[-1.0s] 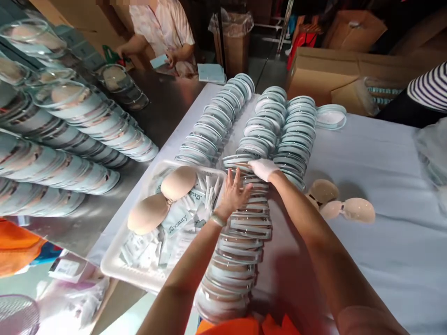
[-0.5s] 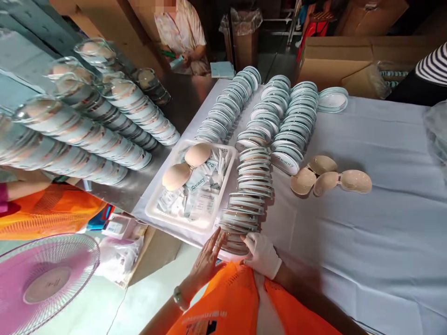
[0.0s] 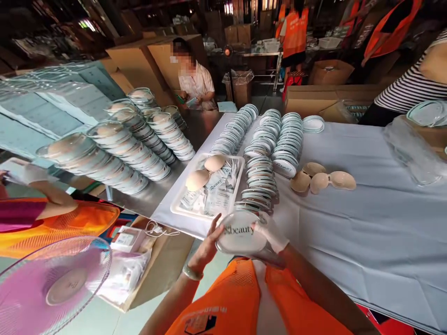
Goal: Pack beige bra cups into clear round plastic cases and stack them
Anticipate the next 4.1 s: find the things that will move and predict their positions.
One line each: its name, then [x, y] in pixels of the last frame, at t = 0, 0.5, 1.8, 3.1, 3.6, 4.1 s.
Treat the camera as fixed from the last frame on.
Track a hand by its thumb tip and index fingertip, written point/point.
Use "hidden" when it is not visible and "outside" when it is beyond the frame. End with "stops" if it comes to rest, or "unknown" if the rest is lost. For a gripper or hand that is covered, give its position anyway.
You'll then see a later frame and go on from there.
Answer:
stack of clear cases with beige bra cups: [240, 233] [194, 223] [225, 237] [242, 257] stops
stack of clear cases with beige bra cups: [254, 207] [254, 207] [254, 207] [255, 204] [223, 208] [217, 205]
left hand: [226, 226]/[226, 219] [186, 226]/[197, 222] [219, 239]/[229, 236] [231, 238]/[230, 228] [211, 212]/[227, 208] [206, 212]/[215, 206]
right hand: [250, 223]/[252, 218] [204, 240]/[210, 224] [236, 251]/[240, 263] [262, 207]/[263, 206] [228, 232]/[234, 220] [225, 221]/[228, 226]

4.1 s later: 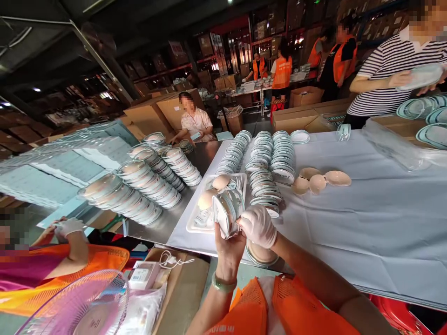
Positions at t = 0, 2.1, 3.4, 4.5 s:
stack of clear cases with beige bra cups: [228, 211] [246, 193] [228, 211] [247, 233]
left hand: [220, 217]/[227, 211] [234, 203]/[248, 201] [224, 216]/[234, 215] [249, 244]/[234, 235]
right hand: [237, 219]/[241, 225] [249, 214]/[254, 205] [243, 229]/[233, 228] [265, 213]/[264, 209]

